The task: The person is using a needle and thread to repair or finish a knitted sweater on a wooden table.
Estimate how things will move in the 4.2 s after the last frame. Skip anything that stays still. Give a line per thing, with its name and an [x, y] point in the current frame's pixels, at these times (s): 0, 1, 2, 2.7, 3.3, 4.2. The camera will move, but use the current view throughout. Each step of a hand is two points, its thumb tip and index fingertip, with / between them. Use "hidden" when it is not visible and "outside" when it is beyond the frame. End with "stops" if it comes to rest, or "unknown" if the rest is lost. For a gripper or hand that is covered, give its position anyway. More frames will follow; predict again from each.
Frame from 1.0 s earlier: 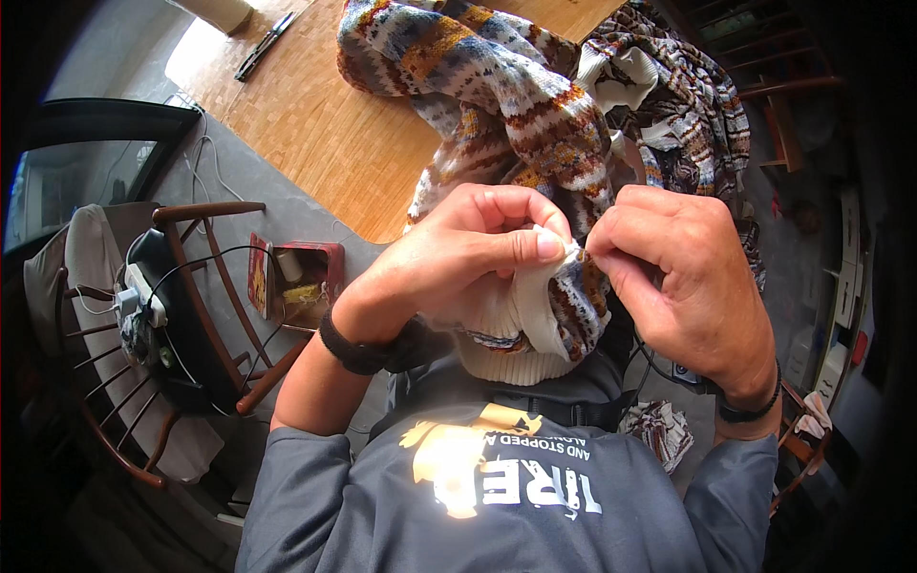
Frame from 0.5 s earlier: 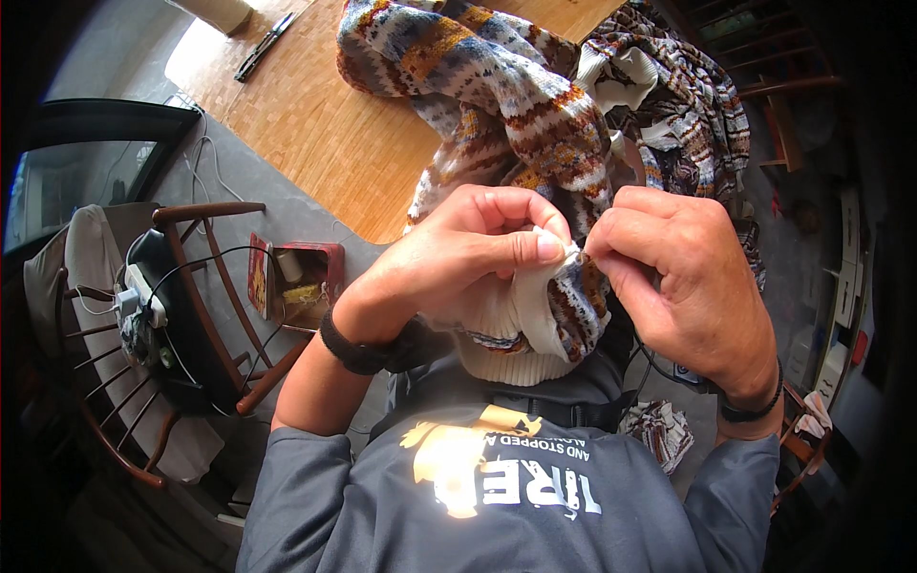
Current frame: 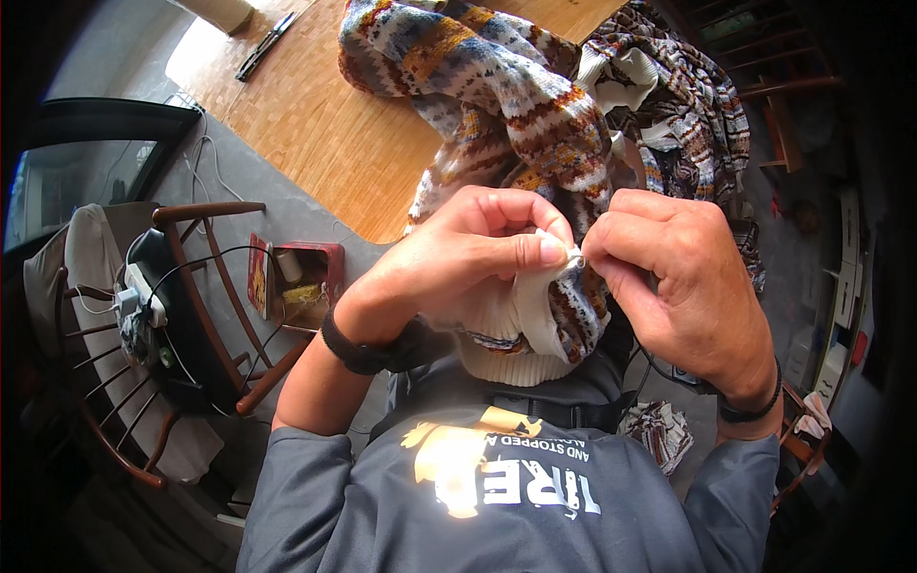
sewing needle with white thread: [580, 254] hidden [175, 450] [180, 531] [554, 233] [552, 217]
left hand: [565, 245]/[568, 245] [533, 246]/[533, 234] [526, 250]/[523, 238] [519, 234]/[522, 218] [524, 241]/[547, 229] [536, 233]/[553, 219]
right hand: [614, 252]/[608, 252] [526, 259]/[516, 241] [225, 463]/[209, 454] [259, 549]/[247, 534] [567, 222]/[563, 224] [556, 204]/[558, 215]

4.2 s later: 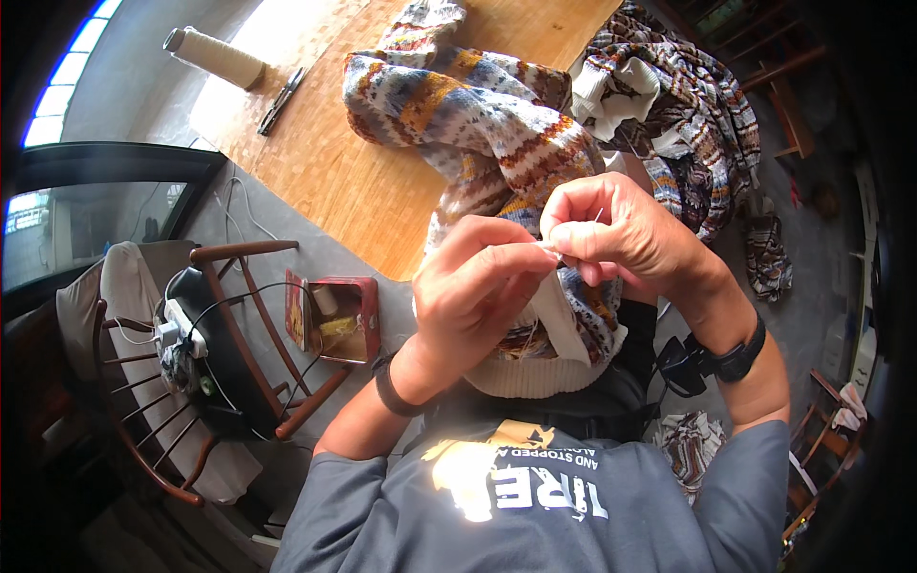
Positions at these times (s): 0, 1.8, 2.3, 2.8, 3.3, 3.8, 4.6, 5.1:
sewing needle with white thread: [550, 248] [555, 257] [552, 257] [557, 258] [619, 105] [711, 24] [561, 252] [559, 253]
left hand: [539, 263]/[550, 249] [536, 265]/[541, 256] [533, 266]/[536, 254] [534, 269]/[539, 255] [529, 271]/[532, 261] [543, 268]/[546, 255] stops
right hand: [552, 235]/[557, 245] [586, 256]/[581, 252] [581, 253]/[577, 248] [577, 251]/[567, 242] [648, 25]/[615, 64] unknown

